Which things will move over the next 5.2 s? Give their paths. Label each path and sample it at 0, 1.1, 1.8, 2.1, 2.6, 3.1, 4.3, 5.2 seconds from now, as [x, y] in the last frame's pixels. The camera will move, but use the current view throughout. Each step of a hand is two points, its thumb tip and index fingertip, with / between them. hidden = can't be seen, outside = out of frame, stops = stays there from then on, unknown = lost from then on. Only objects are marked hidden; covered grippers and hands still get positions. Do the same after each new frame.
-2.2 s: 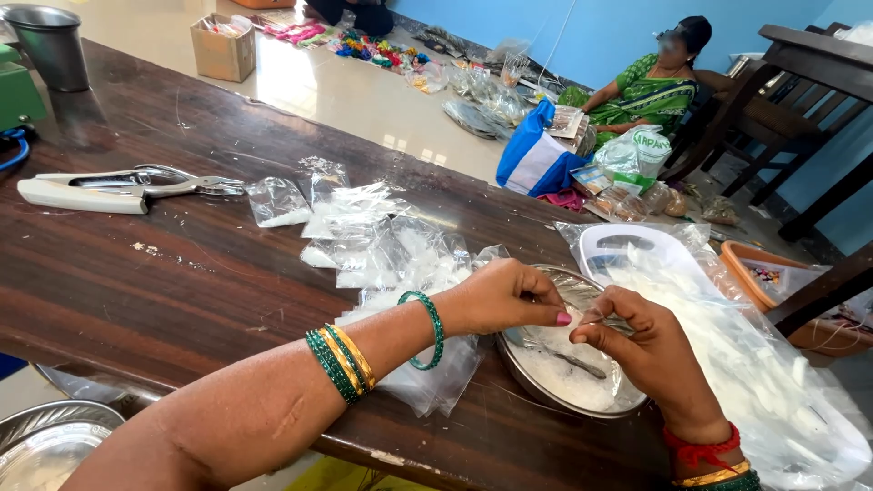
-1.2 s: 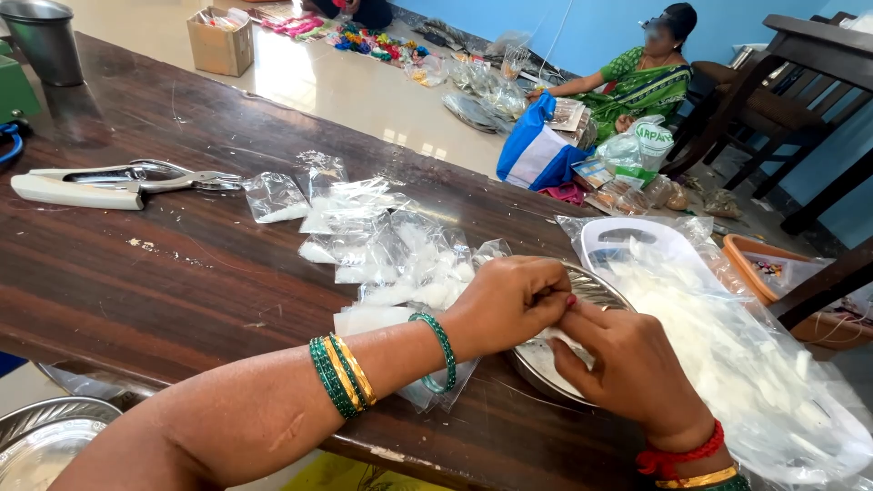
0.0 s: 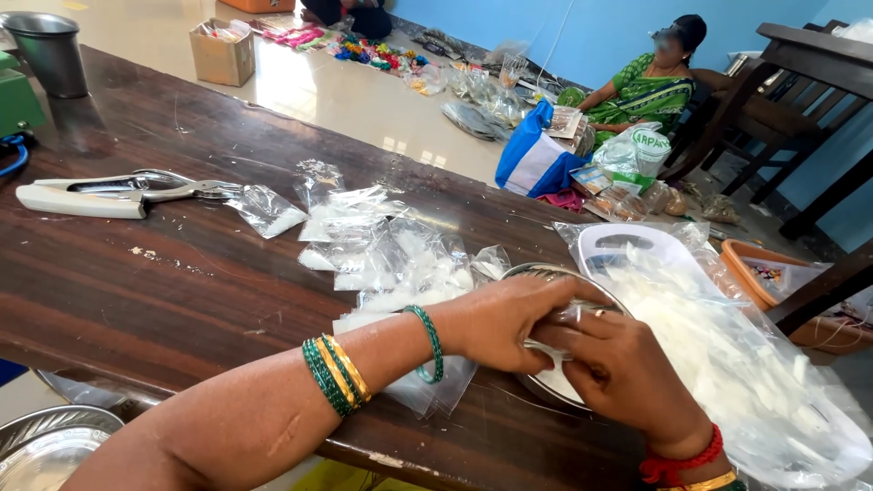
small steel spoon: [563, 356] [563, 356] [609, 323] [626, 311] [590, 364] [578, 356] [613, 323] [600, 317]
small clear plastic pouch: [559, 329] [566, 317] [551, 293] [553, 295] [552, 295] [550, 294] [552, 318] [556, 318]
left hand: [545, 356]/[603, 291] [546, 331]/[581, 281] [544, 314]/[570, 257] [545, 317]/[571, 259] [547, 318]/[573, 262] [543, 310]/[570, 259] [509, 322]/[549, 288] [540, 336]/[545, 293]
right hand: [570, 360]/[538, 330] [604, 329]/[597, 330] [566, 349]/[570, 336] [621, 317]/[617, 304] [598, 373]/[592, 361] [588, 367]/[579, 356] [639, 337]/[628, 325] [618, 330]/[610, 316]

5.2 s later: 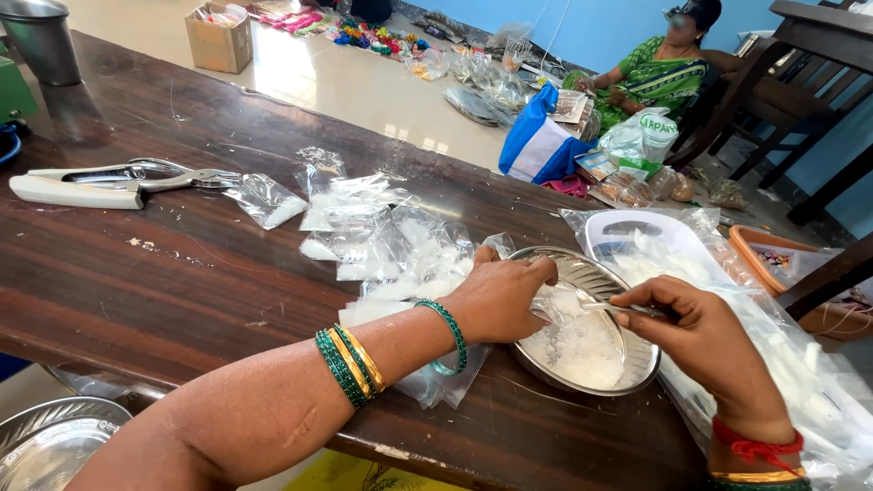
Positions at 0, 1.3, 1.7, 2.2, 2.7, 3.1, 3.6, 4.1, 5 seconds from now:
small steel spoon: [606, 307] [559, 341] stops
small clear plastic pouch: [561, 308] [578, 309] [546, 243] hidden hidden hidden hidden hidden hidden
small clear plastic pouch: hidden hidden hidden hidden [459, 380] [453, 371] [567, 309] [578, 329] [593, 324]
left hand: [545, 326]/[550, 283] [582, 300]/[608, 277] [539, 232]/[546, 221] [453, 226]/[462, 221] [484, 366]/[465, 337] [452, 367]/[454, 342] [562, 310]/[565, 315] [577, 330]/[579, 337] [586, 311]/[553, 318]
right hand: [624, 320]/[616, 306] [602, 316]/[600, 305] [622, 291]/[619, 283] [611, 297]/[611, 289] [607, 299]/[608, 293] [606, 300]/[608, 294] [611, 321]/[605, 269] [593, 337]/[599, 324] [601, 303]/[597, 310]

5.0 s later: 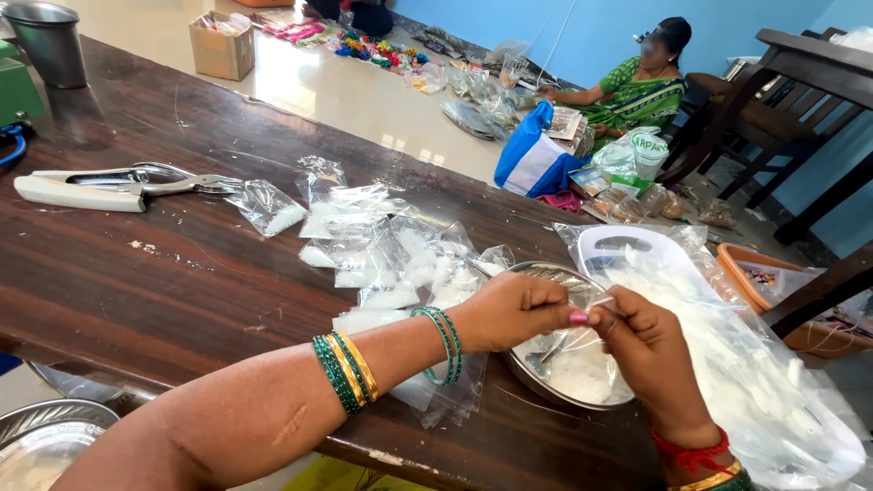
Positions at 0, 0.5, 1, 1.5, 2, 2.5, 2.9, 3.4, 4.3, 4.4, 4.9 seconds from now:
left hand: [579, 321]/[547, 327] [571, 310]/[540, 313] [574, 297]/[543, 306] [577, 311]/[543, 314] [575, 298]/[552, 308] [579, 314]/[545, 318] [573, 313]/[555, 315] [572, 298]/[568, 292] [578, 331]/[536, 321] [575, 316]/[542, 314] [576, 320]/[568, 308]
right hand: [594, 313]/[590, 320] [589, 310]/[583, 319] [587, 315]/[582, 306] [596, 310]/[588, 315] [593, 306]/[583, 317] [599, 303]/[589, 319] [597, 309]/[592, 313] [584, 319]/[575, 329] [592, 312]/[586, 329] [583, 314]/[575, 315] [602, 317]/[593, 318]

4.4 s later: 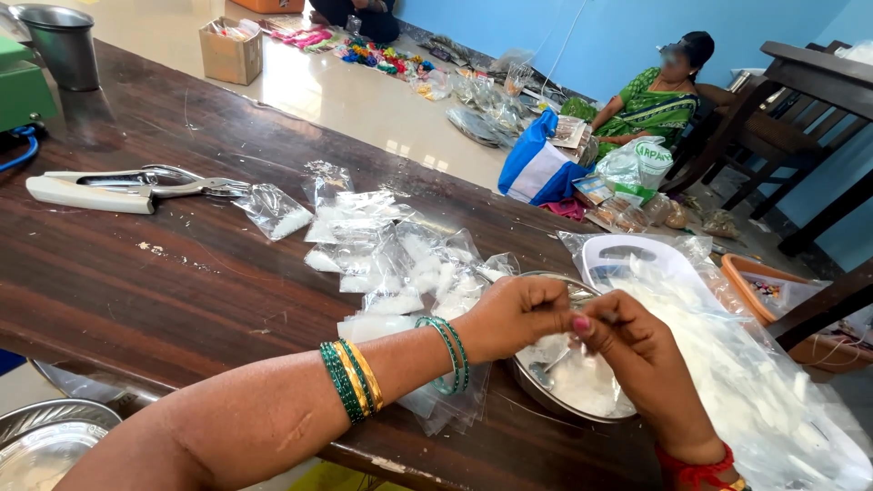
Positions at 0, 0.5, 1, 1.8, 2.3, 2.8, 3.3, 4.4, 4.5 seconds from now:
small steel spoon: [554, 361] [554, 361] [554, 361] [554, 361] [554, 361] [554, 361] [554, 361] [582, 323] [584, 320]
small clear plastic pouch: [592, 351] [599, 351] [595, 339] [556, 335] [549, 343] [563, 308] [559, 316] [554, 301] [544, 285]
left hand: [581, 324]/[548, 322] [582, 328]/[573, 316] [579, 318]/[561, 319] [557, 314]/[553, 316] [555, 314]/[549, 305] [564, 341]/[601, 272] [549, 333]/[588, 284] [541, 321]/[573, 275] [535, 303]/[562, 261]
right hand: [589, 323]/[581, 324] [607, 326]/[598, 327] [604, 315]/[600, 310] [576, 337]/[572, 329] [566, 348]/[567, 329] [564, 348]/[557, 324] [587, 352]/[563, 331] [584, 358]/[585, 347] [601, 340]/[600, 332]

